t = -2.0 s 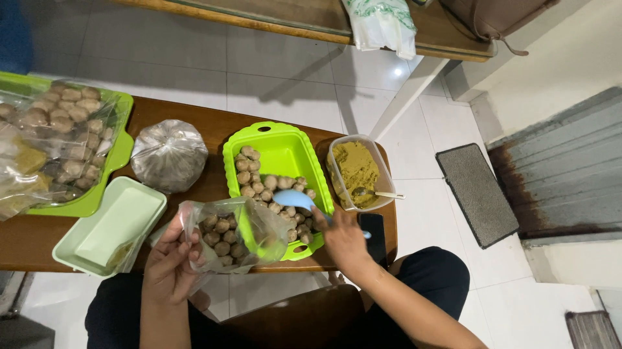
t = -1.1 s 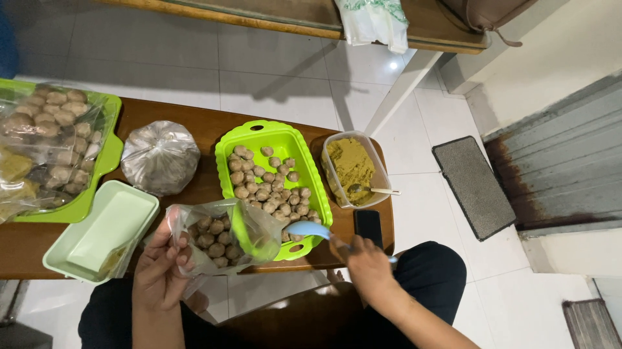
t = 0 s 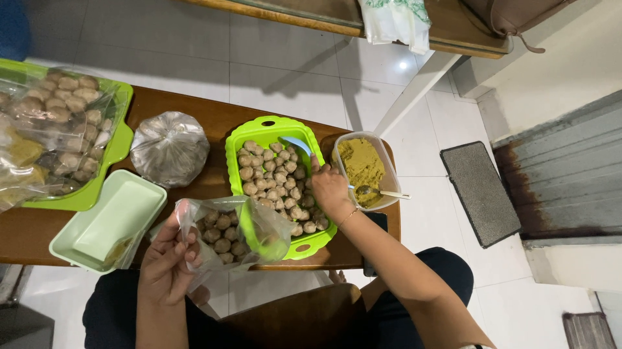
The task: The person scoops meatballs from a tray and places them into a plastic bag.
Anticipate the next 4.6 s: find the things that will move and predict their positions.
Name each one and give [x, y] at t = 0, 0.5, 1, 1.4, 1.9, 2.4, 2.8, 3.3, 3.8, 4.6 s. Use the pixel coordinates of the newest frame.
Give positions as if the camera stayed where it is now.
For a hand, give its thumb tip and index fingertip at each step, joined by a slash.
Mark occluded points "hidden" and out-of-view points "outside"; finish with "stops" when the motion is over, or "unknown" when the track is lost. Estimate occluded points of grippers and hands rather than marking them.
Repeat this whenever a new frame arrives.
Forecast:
light blue plastic spoon: [301, 147] [300, 161] [303, 165] [303, 168] [303, 173] [250, 217] [303, 154] [294, 162] [302, 164] [278, 166]
right hand: [325, 179]/[315, 155] [317, 184]/[311, 167] [316, 184]/[314, 172] [315, 189]/[315, 175] [325, 199]/[318, 183] [300, 251]/[280, 227] [338, 189]/[320, 160] [310, 184]/[306, 170] [316, 187]/[316, 173] [331, 199]/[309, 178]

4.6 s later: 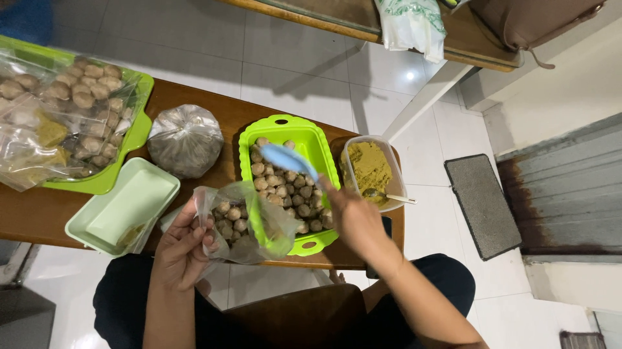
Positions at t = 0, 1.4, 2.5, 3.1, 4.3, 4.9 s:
light blue plastic spoon: [291, 161] [330, 178] [323, 169] [313, 193] [295, 213] [319, 161]
right hand: [341, 196]/[320, 175] [375, 213]/[351, 187] [354, 218]/[338, 186] [327, 226]/[326, 206] [331, 246]/[314, 227] [349, 213]/[340, 180]

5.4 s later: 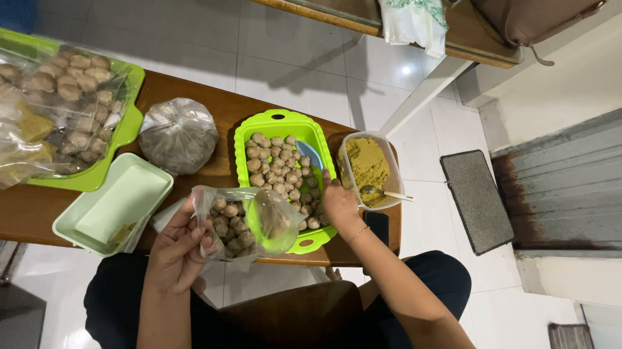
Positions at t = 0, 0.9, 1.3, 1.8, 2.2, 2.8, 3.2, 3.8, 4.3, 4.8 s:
light blue plastic spoon: [313, 157] [315, 170] [299, 183] [307, 157] [313, 145] [306, 152] [305, 165] [308, 166] [277, 203] [293, 157]
spoonful of two meatballs: hidden [302, 158] [278, 174] hidden hidden hidden hidden hidden hidden hidden
spoonful of four meatballs: hidden hidden hidden hidden hidden hidden hidden [295, 153] [249, 200] hidden
right hand: [336, 197]/[327, 169] [331, 192]/[328, 181] [329, 220]/[317, 205] [340, 204]/[329, 174] [336, 186]/[326, 157] [325, 185]/[318, 164] [314, 183]/[315, 175] [325, 190]/[323, 178] [309, 243]/[296, 223] [329, 202]/[318, 173]

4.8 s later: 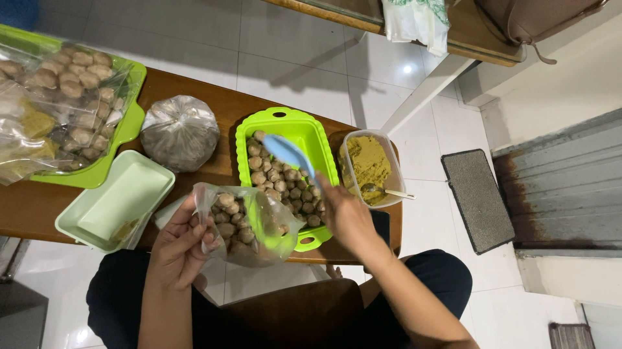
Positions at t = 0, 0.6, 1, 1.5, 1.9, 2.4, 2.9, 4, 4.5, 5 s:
light blue plastic spoon: [293, 156] [299, 142] [295, 146] [306, 153] [277, 196] [330, 174] [302, 199] [308, 166] [294, 163] [307, 169]
single meatball: hidden hidden hidden [286, 145] [248, 199] hidden hidden hidden hidden hidden
right hand: [329, 201]/[318, 172] [325, 167]/[315, 149] [316, 167]/[308, 152] [330, 178]/[323, 164] [321, 229]/[311, 225] [377, 219]/[354, 191] [347, 242]/[324, 212] [324, 195]/[322, 179] [303, 186]/[303, 174] [316, 190]/[315, 184]

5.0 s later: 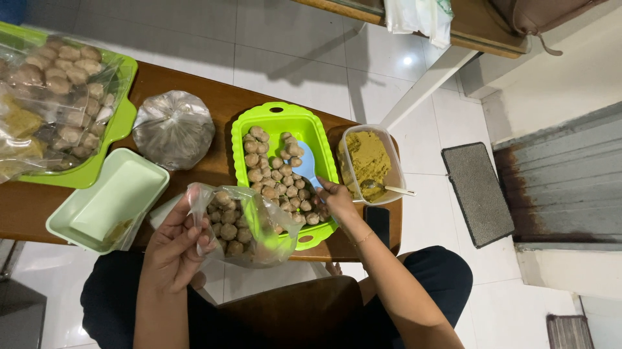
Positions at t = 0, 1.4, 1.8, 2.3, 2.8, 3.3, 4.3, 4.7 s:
light blue plastic spoon: [306, 167] [278, 213] [271, 182] [319, 195] [320, 167] [320, 177] [316, 183] [288, 194]
spoonful of meatballs: [292, 150] [246, 208] hidden hidden hidden hidden hidden hidden
spoonful of four meatballs: hidden hidden hidden hidden hidden hidden [302, 170] [265, 182]
right hand: [316, 189]/[314, 182] [318, 243]/[302, 223] [319, 231]/[305, 208] [355, 233]/[345, 221] [353, 210]/[340, 184] [345, 212]/[335, 189] [334, 207]/[328, 195] [324, 228]/[312, 209]

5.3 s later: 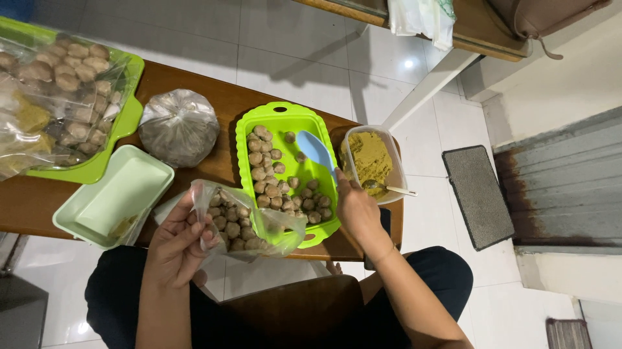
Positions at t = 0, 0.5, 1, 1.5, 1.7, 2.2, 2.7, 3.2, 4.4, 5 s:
light blue plastic spoon: [318, 153] [308, 167] [309, 168] [269, 195] [295, 159] [294, 144] [297, 174] [296, 176] [284, 171] [285, 145]
left hand: [199, 229]/[195, 194] [200, 228]/[194, 194] [201, 228]/[195, 192] [201, 228]/[196, 195] [199, 228]/[194, 192] [198, 228]/[194, 191] [216, 227]/[212, 190] [218, 228]/[213, 190] [202, 227]/[197, 193] [202, 226]/[197, 189]
right hand: [353, 198]/[339, 171] [327, 194]/[324, 178] [327, 194]/[325, 182] [312, 240]/[304, 210] [329, 206]/[318, 181] [310, 185]/[313, 162] [316, 197]/[311, 185] [313, 198]/[312, 188] [325, 215]/[315, 205] [305, 174]/[297, 158]

